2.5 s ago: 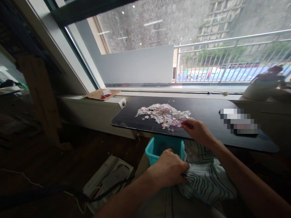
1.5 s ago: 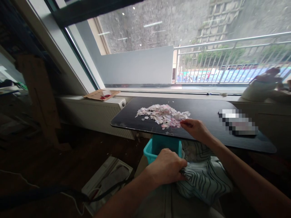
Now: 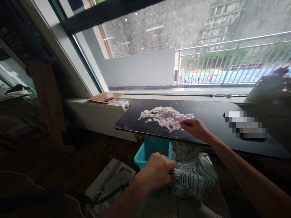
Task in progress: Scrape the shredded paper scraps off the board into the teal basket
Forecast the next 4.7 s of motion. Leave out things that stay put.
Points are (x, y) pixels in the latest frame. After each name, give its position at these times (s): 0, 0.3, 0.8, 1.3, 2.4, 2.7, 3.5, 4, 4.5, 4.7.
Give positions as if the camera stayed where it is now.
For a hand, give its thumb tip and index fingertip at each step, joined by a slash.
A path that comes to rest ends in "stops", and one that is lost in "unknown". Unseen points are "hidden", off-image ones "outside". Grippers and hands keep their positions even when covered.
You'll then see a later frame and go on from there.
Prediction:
teal plastic basket: (154, 153) (159, 155) (161, 154) (163, 154) (164, 154) (163, 155) (159, 153) stops
pink transparent protractor: (176, 125) (174, 127) (173, 126) (173, 126) (175, 126) (177, 125) (197, 135) (196, 133) (187, 121) (191, 123)
white cloth with black stripes: (195, 175) (202, 181) (205, 184) (208, 185) (209, 185) (207, 184) (201, 178) (201, 179) (202, 180) (203, 182)
left hand: (177, 179)/(171, 174) (181, 185)/(176, 178) (185, 189)/(179, 179) (186, 189)/(179, 180) (186, 191)/(179, 180) (185, 190)/(179, 180) (180, 184)/(175, 176) (180, 184)/(176, 175) (180, 186)/(176, 178) (181, 185)/(177, 178)
right hand: (182, 125)/(180, 125) (179, 127)/(178, 127) (178, 127)/(177, 127) (178, 127)/(177, 127) (180, 128)/(179, 128) (183, 127)/(182, 127) (199, 133)/(198, 134) (201, 133)/(199, 133) (192, 125)/(190, 125) (196, 124)/(194, 125)

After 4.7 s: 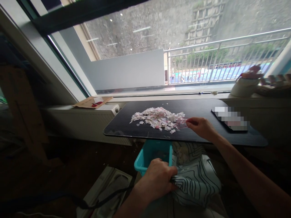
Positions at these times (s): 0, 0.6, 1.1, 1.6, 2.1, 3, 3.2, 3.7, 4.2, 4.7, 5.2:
pink transparent protractor: (182, 122) (179, 124) (176, 123) (185, 125) (185, 125) (178, 124) (181, 124) (188, 126) (187, 123) (184, 123) (187, 123)
right hand: (186, 123)/(185, 123) (184, 125)/(182, 125) (181, 124)/(180, 125) (189, 125)/(188, 126) (190, 124)/(189, 125) (183, 124)/(182, 124) (186, 125)/(184, 124) (193, 126)/(192, 126) (192, 124)/(191, 124) stops

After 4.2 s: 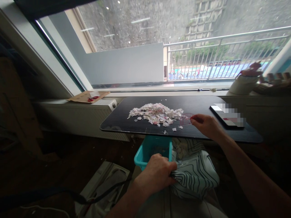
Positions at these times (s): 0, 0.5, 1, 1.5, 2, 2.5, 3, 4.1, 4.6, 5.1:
pink transparent protractor: (186, 119) (183, 120) (186, 119) (186, 121) (180, 121) (188, 124) (190, 129) (182, 126) (192, 129) (181, 125)
right hand: (191, 121)/(190, 121) (189, 121)/(188, 121) (191, 120)/(190, 121) (192, 121)/(191, 122) (185, 121)/(184, 122) (195, 125)/(193, 125) (193, 128)/(192, 129) (188, 127)/(188, 128) (197, 130)/(196, 130) (187, 127)/(185, 125)

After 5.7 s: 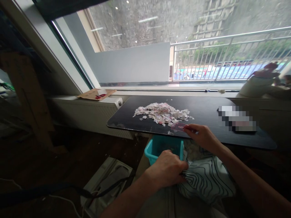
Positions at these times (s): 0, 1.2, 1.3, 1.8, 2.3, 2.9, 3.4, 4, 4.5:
teal plastic basket: (164, 151) (163, 151) (161, 151) (155, 151) stops
pink transparent protractor: (179, 127) (174, 131) (176, 131) (180, 122) (179, 123) (178, 125) (197, 131) (172, 124) (181, 126)
white cloth with black stripes: (206, 178) (204, 178) (202, 176) (196, 175) stops
left hand: (185, 182)/(179, 173) (184, 181)/(178, 172) (181, 180)/(176, 172) (175, 182)/(171, 175) (175, 183)/(171, 175) (175, 182)/(171, 174) (174, 179)/(171, 173) (175, 182)/(171, 173) (175, 182)/(172, 172)
right hand: (184, 131)/(183, 130) (181, 134)/(179, 134) (182, 132)/(180, 133) (185, 125)/(184, 125) (183, 126)/(182, 126) (185, 127)/(184, 129) (202, 134)/(202, 135) (179, 127)/(179, 128) (186, 127)/(186, 128)

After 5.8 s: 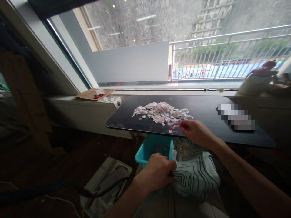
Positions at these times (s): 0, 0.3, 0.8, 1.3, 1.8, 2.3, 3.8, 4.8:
teal plastic basket: (155, 151) (155, 151) (156, 150) (155, 151) (158, 149) (161, 150) (156, 151) (156, 151)
pink transparent protractor: (176, 126) (193, 126) (194, 128) (194, 129) (186, 125) (180, 125) (166, 122) (167, 123)
white cloth with black stripes: (196, 174) (195, 174) (196, 172) (196, 173) (199, 173) (202, 175) (196, 174) (196, 175)
left hand: (174, 181)/(172, 171) (174, 179)/(172, 172) (175, 178)/(172, 170) (175, 178)/(172, 171) (178, 178)/(174, 169) (183, 178)/(177, 169) (175, 181)/(172, 171) (176, 180)/(172, 171)
right hand: (184, 127)/(183, 130) (200, 128)/(199, 130) (201, 131)/(201, 133) (201, 131)/(200, 133) (192, 128)/(191, 128) (185, 129)/(183, 130) (173, 124)/(171, 125) (172, 127)/(171, 128)

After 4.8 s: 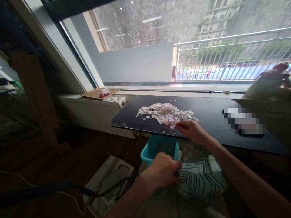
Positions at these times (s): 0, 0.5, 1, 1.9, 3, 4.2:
pink transparent protractor: (171, 124) (185, 124) (180, 122) (192, 121) (186, 122) (181, 129)
white cloth with black stripes: (201, 177) (201, 177) (200, 176) (199, 175) (205, 178) (208, 180)
left hand: (180, 182)/(176, 172) (179, 181)/(175, 173) (178, 180)/(176, 173) (177, 178)/(175, 171) (182, 181)/(179, 173) (186, 182)/(181, 172)
right hand: (177, 128)/(175, 129) (190, 126)/(189, 127) (186, 124)/(185, 126) (199, 124)/(196, 121) (192, 124)/(190, 122) (185, 130)/(183, 130)

